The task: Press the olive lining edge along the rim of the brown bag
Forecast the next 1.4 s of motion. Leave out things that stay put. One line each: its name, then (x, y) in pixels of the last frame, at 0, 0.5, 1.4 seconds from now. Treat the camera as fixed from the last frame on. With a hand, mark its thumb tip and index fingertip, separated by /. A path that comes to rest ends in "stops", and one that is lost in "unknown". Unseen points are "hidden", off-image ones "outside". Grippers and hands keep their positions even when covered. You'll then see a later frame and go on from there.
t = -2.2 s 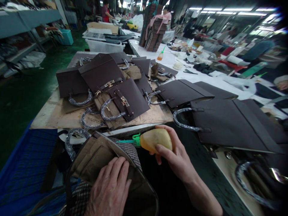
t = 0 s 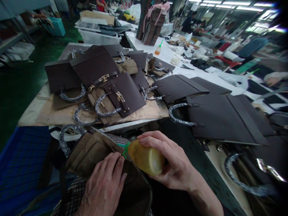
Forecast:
yellow glue bottle with green nozzle: (144, 157) (149, 159) (161, 170)
right hand: (144, 167)/(139, 143) (149, 170)/(143, 144) (160, 180)/(153, 151)

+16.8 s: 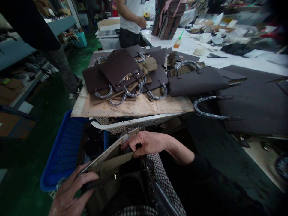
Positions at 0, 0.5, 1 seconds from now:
left hand: (94, 183)/(96, 176) (87, 165)/(87, 152) (94, 160)/(96, 161)
right hand: (135, 158)/(140, 154) (126, 151)/(130, 149) (127, 148)/(130, 148)

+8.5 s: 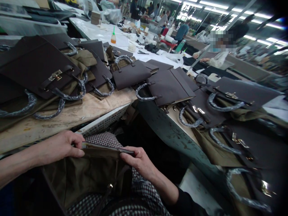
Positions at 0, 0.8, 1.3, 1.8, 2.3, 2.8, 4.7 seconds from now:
brown handbag with olive lining: (90, 174) (86, 178) (87, 178) (88, 177) (90, 175) (93, 174) (90, 170)
left hand: (85, 153)/(75, 155) (84, 156)/(74, 158) (85, 155)/(76, 157) (86, 155)/(76, 157) (81, 171)/(76, 169) (76, 184)/(74, 188) unknown
right hand: (122, 154)/(118, 157) (112, 151)/(115, 153) (116, 132)/(117, 137) (129, 135)/(124, 131) (139, 140)/(136, 137) (119, 164)/(115, 151) (111, 152)/(109, 152)

